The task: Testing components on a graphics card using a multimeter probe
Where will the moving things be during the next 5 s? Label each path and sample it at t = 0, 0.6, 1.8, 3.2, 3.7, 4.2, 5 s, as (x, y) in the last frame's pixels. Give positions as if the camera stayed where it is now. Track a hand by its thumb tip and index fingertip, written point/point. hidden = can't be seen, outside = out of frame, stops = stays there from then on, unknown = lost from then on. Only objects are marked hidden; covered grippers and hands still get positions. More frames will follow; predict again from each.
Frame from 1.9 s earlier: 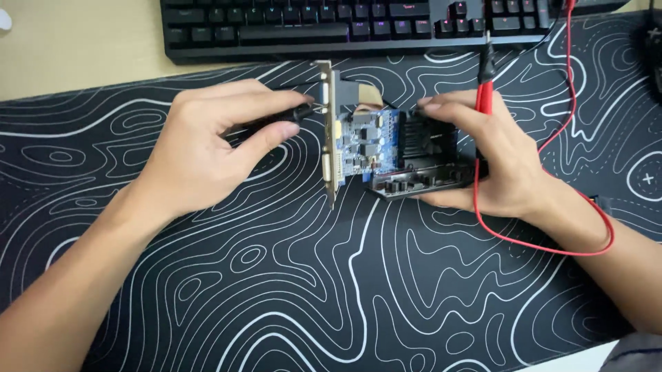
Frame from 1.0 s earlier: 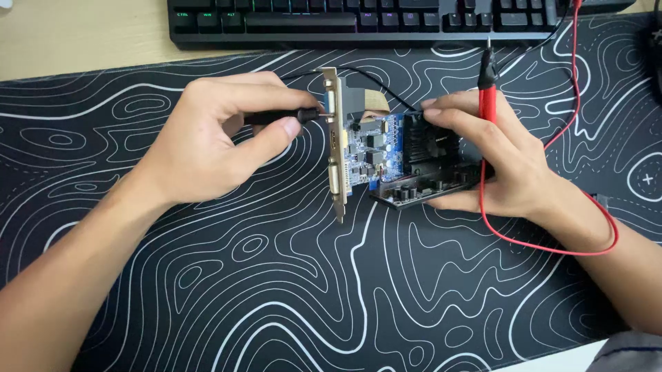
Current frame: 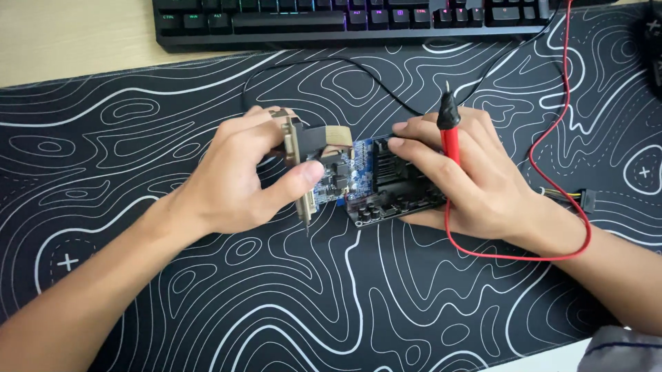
blue graphics card with riser board: (367, 170) (359, 165) (346, 152) (344, 176) stops
red multimeter probe: (450, 142) (487, 95) (486, 106) (472, 116) (464, 123) stops
black multimeter probe: (277, 152) (264, 144) (251, 128) (234, 144) (246, 114) (252, 131) (215, 127)
left hand: (319, 167)/(322, 152) (300, 138)/(321, 131) (283, 119)/(277, 124) (268, 142)/(251, 159) (230, 132)/(260, 96) (246, 134)/(259, 120) (254, 153)/(245, 110)
right hand: (404, 222)/(399, 141) (410, 222)/(435, 105) (444, 121)/(451, 108) (436, 134)/(437, 123) (428, 140)/(425, 134) (432, 133)/(426, 124) (431, 136)/(424, 127)

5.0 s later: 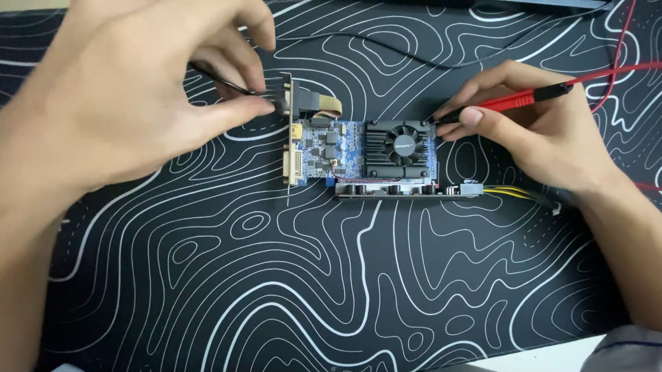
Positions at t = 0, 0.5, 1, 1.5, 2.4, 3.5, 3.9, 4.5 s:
red multimeter probe: (503, 103) (501, 103) (499, 103) (499, 102) (494, 111) (472, 143) stops
black multimeter probe: (222, 81) (343, 130) (260, 48) (245, 70) (252, 92) (206, 145) stops
left hand: (265, 116)/(259, 63) (314, 117)/(319, 100) (280, 78)/(274, 63) (250, 79)/(249, 55) (274, 110)/(281, 104) (263, 153)/(258, 138) stops
right hand: (464, 115)/(457, 103) (463, 114)/(456, 103) (462, 115)/(454, 103) (462, 112)/(455, 100) (458, 122)/(443, 115) (434, 170)/(422, 151) stops

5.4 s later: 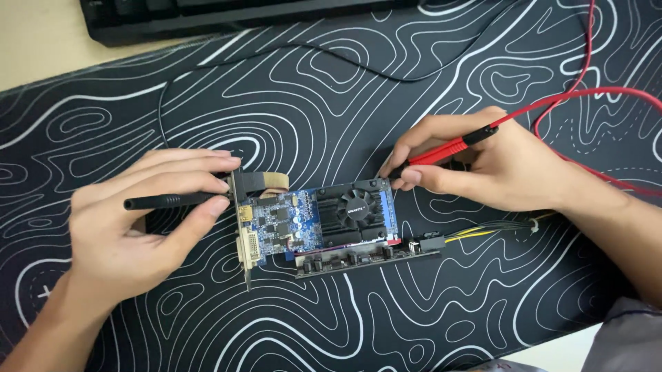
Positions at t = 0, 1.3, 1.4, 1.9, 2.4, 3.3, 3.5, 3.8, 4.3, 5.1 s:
left hand: (229, 198)/(223, 185) (218, 192)/(219, 194) stops

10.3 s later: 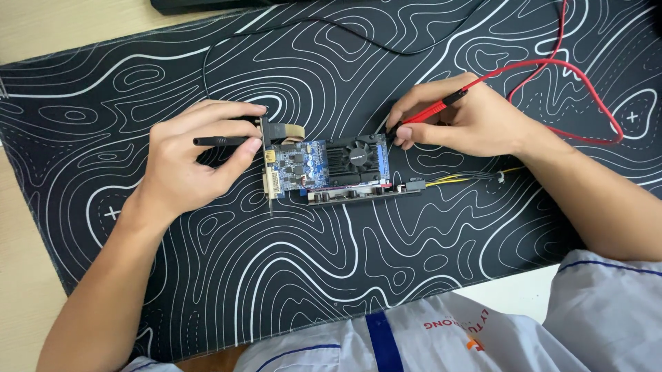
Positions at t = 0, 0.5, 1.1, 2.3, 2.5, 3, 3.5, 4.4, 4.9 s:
red multimeter probe: (426, 113) (427, 112) (425, 114) (422, 140) (422, 132) (336, 91) (335, 104) (332, 106) (332, 109)
right hand: (400, 137)/(388, 129) (397, 135)/(387, 125) (397, 136)/(387, 127) (391, 151)/(381, 141) (395, 146)/(396, 132) (326, 105)/(324, 105) (327, 116)/(325, 112) (328, 112)/(321, 113) (332, 102)/(324, 106)

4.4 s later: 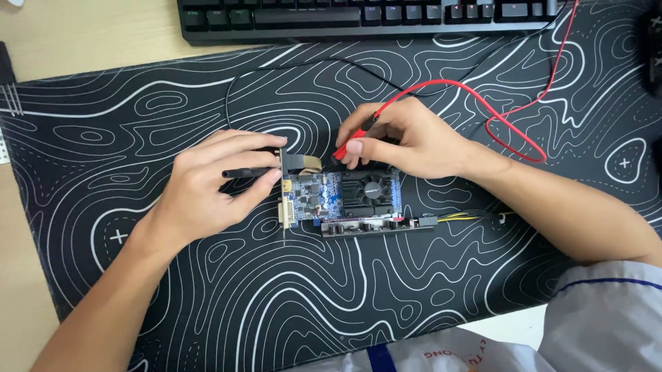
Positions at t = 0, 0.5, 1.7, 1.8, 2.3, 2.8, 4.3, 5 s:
red multimeter probe: (352, 142) (351, 144) (335, 194) (334, 192) (337, 194) (340, 193) hidden (373, 196)
left hand: (280, 173)/(282, 164) (281, 174)/(275, 165) (282, 173)/(277, 164) (281, 172)/(277, 162) (280, 174)/(279, 162) (280, 176)/(280, 164) (283, 170)/(278, 165) (288, 179)/(272, 173)
right hand: (348, 147)/(339, 147) (352, 137)/(342, 140) (341, 207)/(326, 190) (341, 205)/(326, 189) (343, 204)/(329, 191) (343, 202)/(330, 190) (535, 359)/(530, 357) (377, 207)/(361, 197)

